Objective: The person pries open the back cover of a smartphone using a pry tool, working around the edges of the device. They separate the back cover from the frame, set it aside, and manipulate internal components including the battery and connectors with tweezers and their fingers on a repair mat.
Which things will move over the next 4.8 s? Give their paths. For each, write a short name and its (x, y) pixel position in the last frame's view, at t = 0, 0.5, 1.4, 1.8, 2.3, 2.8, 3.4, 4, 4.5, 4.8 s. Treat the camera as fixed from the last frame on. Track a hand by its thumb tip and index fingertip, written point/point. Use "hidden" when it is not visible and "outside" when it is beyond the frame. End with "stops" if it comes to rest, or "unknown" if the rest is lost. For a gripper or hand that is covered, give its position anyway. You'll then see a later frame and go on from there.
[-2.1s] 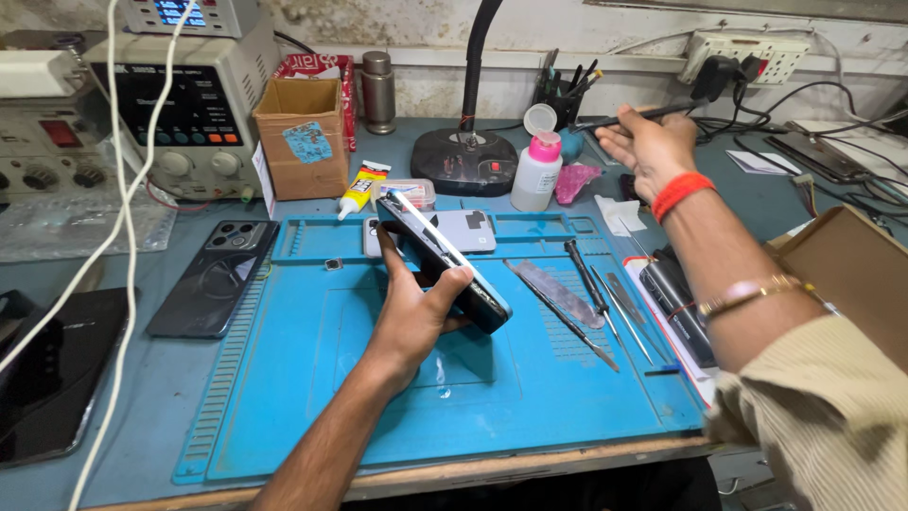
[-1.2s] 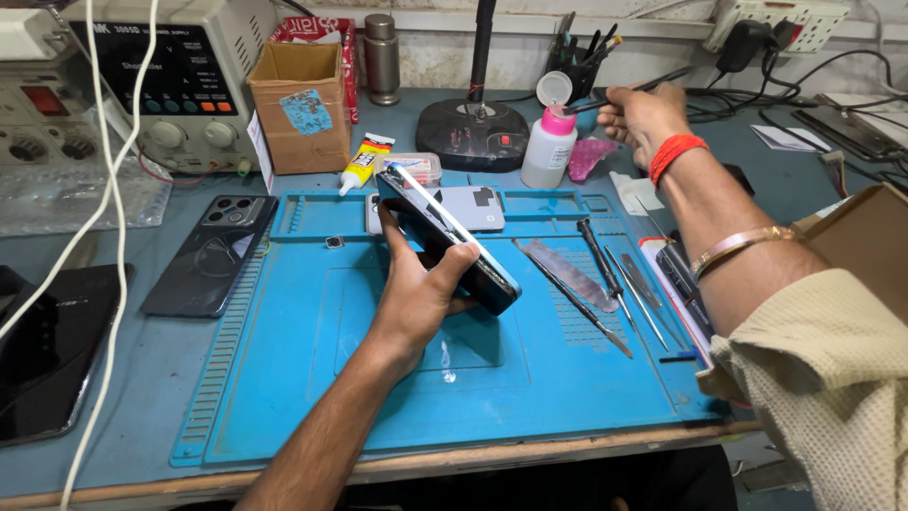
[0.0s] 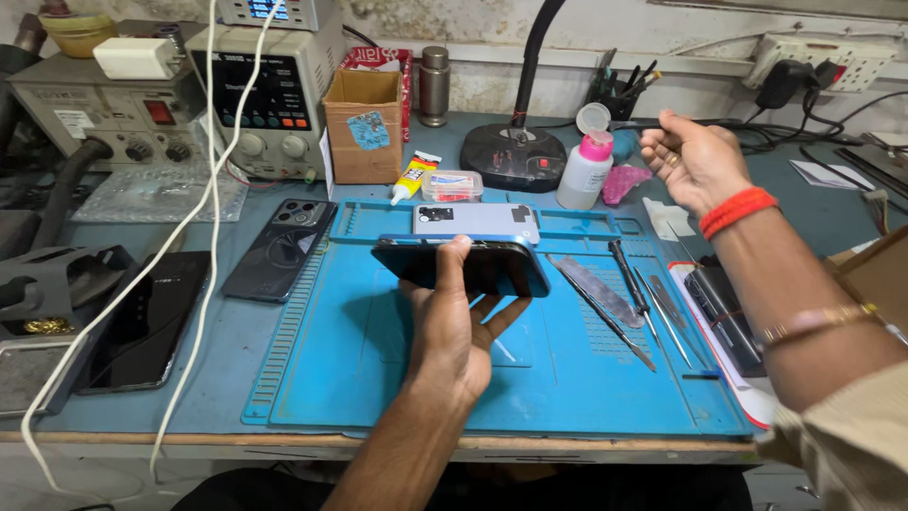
black smartphone body: (460, 267) (464, 270) (457, 266) (453, 269) (453, 270) (446, 265) (437, 258) (429, 253) (448, 258) (497, 272)
light blue phone back frame: (460, 240) (465, 241) (458, 239) (454, 243) (453, 243) (447, 240) (437, 232) (425, 227) (452, 237) (505, 258)
thin black brush: (672, 125) (621, 216) (625, 294) (604, 320) (605, 329) (600, 333) (614, 335) (581, 342) (686, 241) (646, 254)
left hand: (464, 242)/(437, 252) (491, 239)/(384, 253) (476, 239)/(395, 265) (474, 245)/(395, 263) (471, 245)/(390, 266) (464, 239)/(383, 265) (455, 234)/(373, 255) (433, 229)/(367, 263) (467, 248)/(389, 221) (522, 279)/(433, 221)
right hand: (662, 105)/(661, 114) (620, 204)/(620, 213) (574, 275)/(601, 277) (560, 288)/(574, 284) (563, 298)/(575, 297) (558, 302)/(570, 298) (567, 304)/(579, 296) (542, 308)/(545, 301) (665, 230)/(688, 202) (633, 268)/(641, 252)

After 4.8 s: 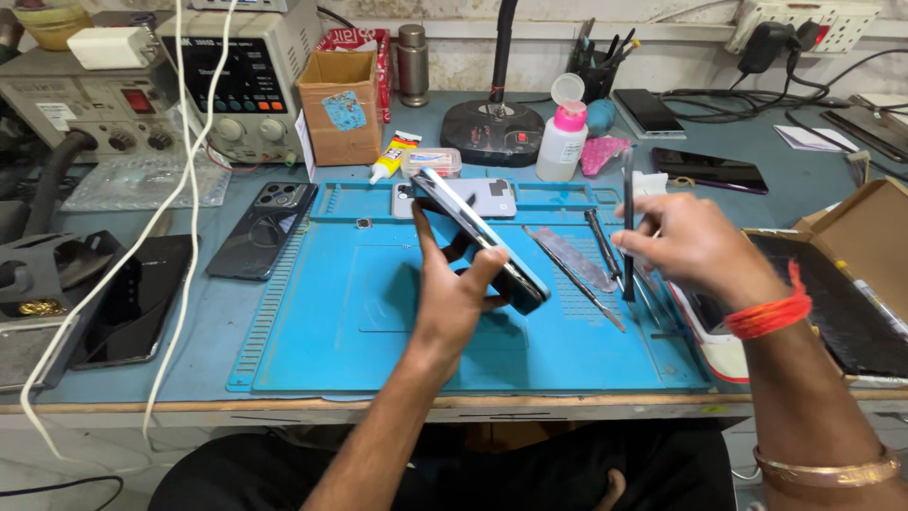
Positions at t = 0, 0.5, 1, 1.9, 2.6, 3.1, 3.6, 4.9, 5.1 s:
light blue phone back frame: (485, 233) (503, 243) (501, 237) (498, 235) (499, 233) (499, 232) stops
thin black brush: (629, 224) (618, 232) (605, 240) stops
left hand: (500, 252)/(416, 200) (519, 269)/(427, 201) (519, 273)/(433, 196) (515, 267)/(425, 198) stops
right hand: (615, 239)/(624, 224) (567, 252)/(565, 233) (539, 308)/(525, 286) (551, 282)/(527, 282) (553, 277)/(531, 278) (556, 276)/(529, 275) (559, 274)/(526, 273) stops

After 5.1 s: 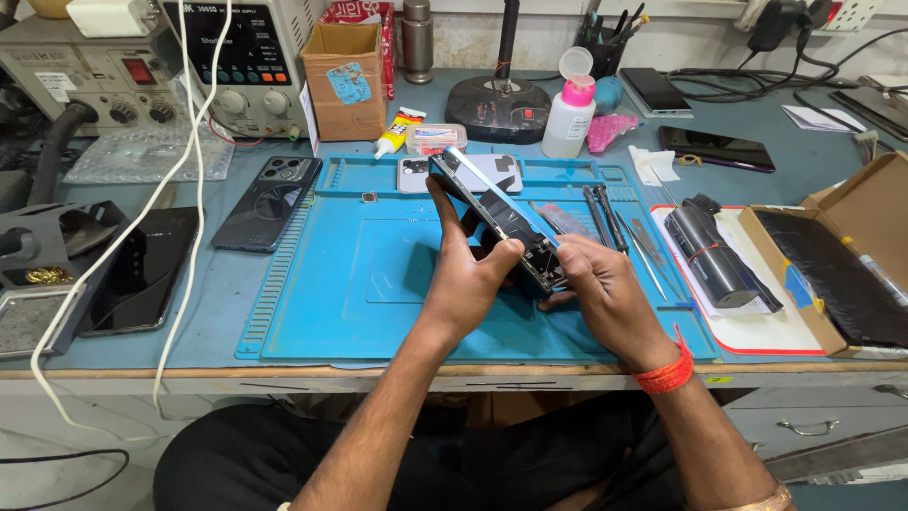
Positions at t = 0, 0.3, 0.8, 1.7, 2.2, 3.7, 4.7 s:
black smartphone body: (490, 227) (489, 226) (488, 225) (485, 224) (483, 225) (467, 233) (468, 233)
left hand: (516, 247)/(427, 183) (517, 244)/(428, 178) (518, 244)/(426, 176) (514, 244)/(425, 179) (511, 244)/(424, 176) (493, 246)/(430, 177) (491, 246)/(430, 178)
right hand: (567, 248)/(533, 250) (566, 249)/(533, 252) (567, 248)/(533, 254) (568, 243)/(537, 260) (568, 242)/(535, 251) (569, 238)/(540, 225) (571, 236)/(538, 246)

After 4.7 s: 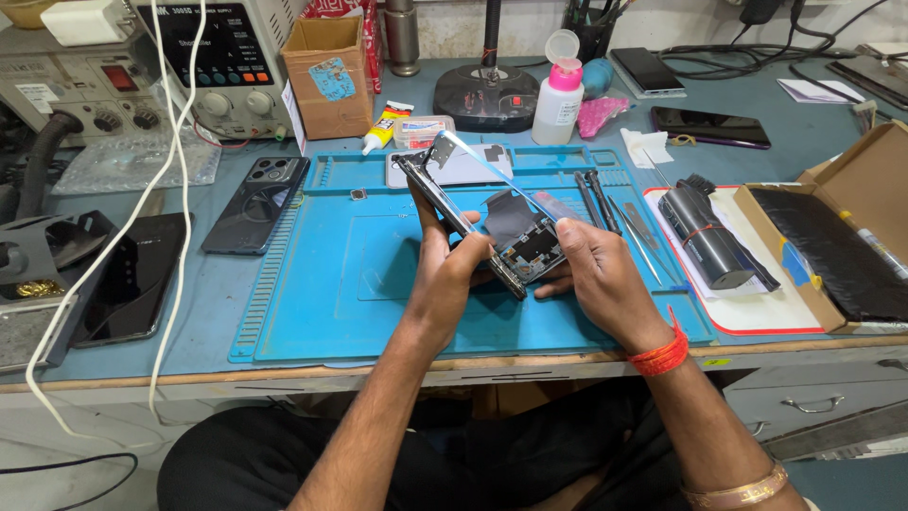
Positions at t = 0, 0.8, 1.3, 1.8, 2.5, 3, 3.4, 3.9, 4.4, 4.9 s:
black smartphone body: (461, 226) (462, 231) (467, 236) (471, 235) (478, 235) (480, 239) (457, 240) (493, 240) (494, 218) (487, 225)
light blue phone back frame: (508, 202) (484, 211) (491, 224) (511, 228) (526, 221) (528, 226) (480, 228) (500, 215) (506, 188) (502, 212)
left hand: (485, 238)/(421, 172) (483, 238)/(439, 179) (490, 244)/(447, 178) (502, 243)/(467, 172) (496, 240)/(484, 189) (494, 241)/(484, 186) (439, 209)/(490, 200) (438, 202)/(516, 207) (435, 183)/(403, 165) (473, 171)/(425, 165)
right hand: (565, 224)/(533, 236) (530, 261)/(517, 241) (509, 204)/(509, 152) (463, 128)/(434, 138) (516, 115)/(471, 143) (509, 121)/(471, 145) (518, 199)/(494, 157) (542, 226)/(519, 203) (515, 216)/(516, 196) (539, 245)/(512, 218)

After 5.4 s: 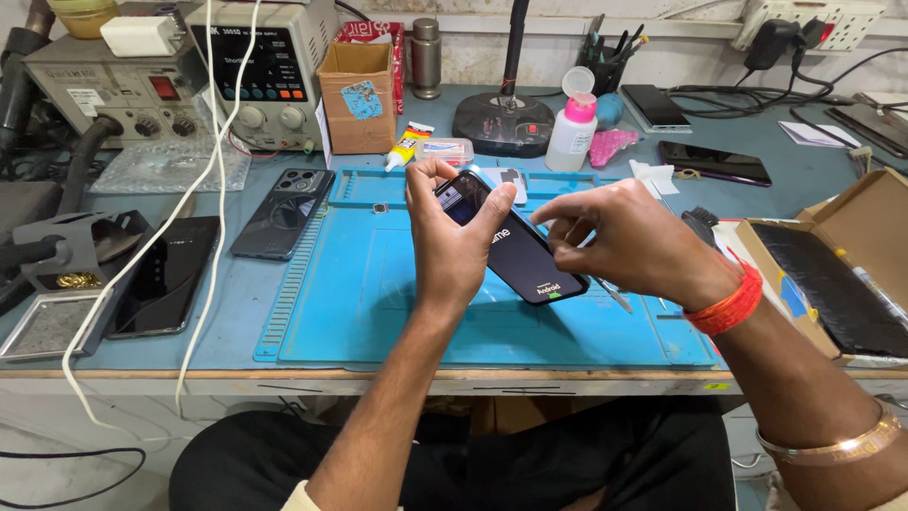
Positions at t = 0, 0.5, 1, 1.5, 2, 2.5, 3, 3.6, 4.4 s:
black smartphone body: (511, 238) (518, 237) (516, 239) (522, 240) (531, 244) (527, 245) (529, 246) (522, 243) (521, 244)
light blue phone back frame: (524, 223) (534, 223) (533, 225) (541, 229) (555, 234) (551, 236) (553, 237) (544, 231) (542, 230)
left hand: (510, 186)/(455, 177) (520, 185)/(473, 172) (518, 199)/(472, 176) (532, 212)/(486, 177) (544, 211)/(504, 177) (540, 210)/(494, 177) (541, 207)/(506, 169) (523, 206)/(488, 171) (521, 209)/(490, 176)
right hand: (557, 249)/(535, 219) (557, 241)/(533, 208) (556, 246)/(532, 212) (561, 235)/(538, 211) (538, 192)/(519, 166) (535, 195)/(514, 167) (540, 189)/(522, 168) (551, 231)/(538, 208) (543, 237)/(527, 200)

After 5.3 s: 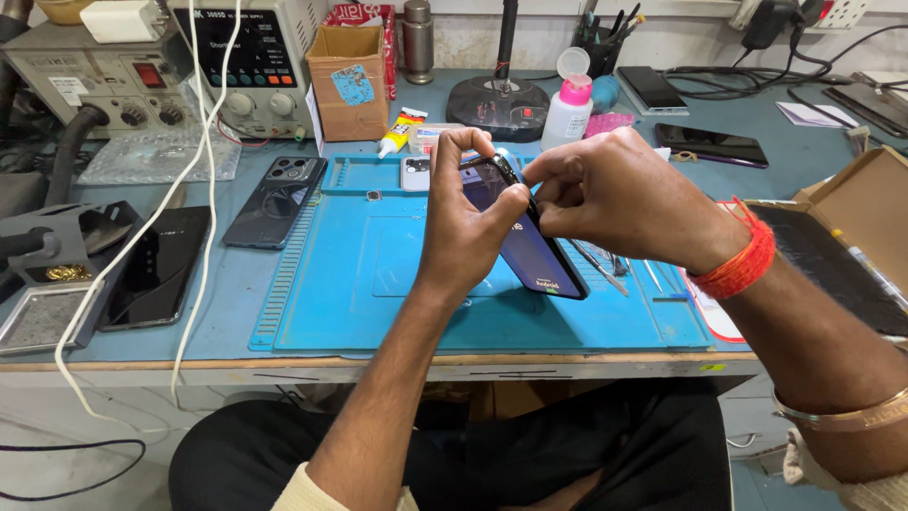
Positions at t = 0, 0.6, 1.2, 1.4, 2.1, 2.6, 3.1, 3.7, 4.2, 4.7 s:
black smartphone body: (518, 229) (518, 228) (520, 230) (518, 230) (509, 236) (500, 240) (495, 246) (471, 269) (463, 299) (466, 297)
light blue phone back frame: (539, 216) (540, 216) (542, 213) (542, 214) (532, 215) (537, 211) (553, 185) (608, 149) (574, 155) (533, 205)
left hand: (520, 188)/(490, 156) (519, 189)/(492, 155) (518, 188)/(500, 158) (517, 188)/(497, 156) (501, 197)/(476, 172) (480, 205)/(460, 180) (469, 211)/(454, 183) (435, 249)/(407, 167) (423, 349)/(413, 220) (454, 300)/(417, 198)
right hand: (544, 216)/(527, 188) (547, 211)/(531, 185) (544, 209)/(530, 179) (544, 208)/(527, 183) (555, 235)/(540, 230) (560, 226)/(557, 219) (600, 195)/(595, 180) (651, 177)/(644, 169) (634, 167)/(611, 172) (584, 212)/(564, 211)

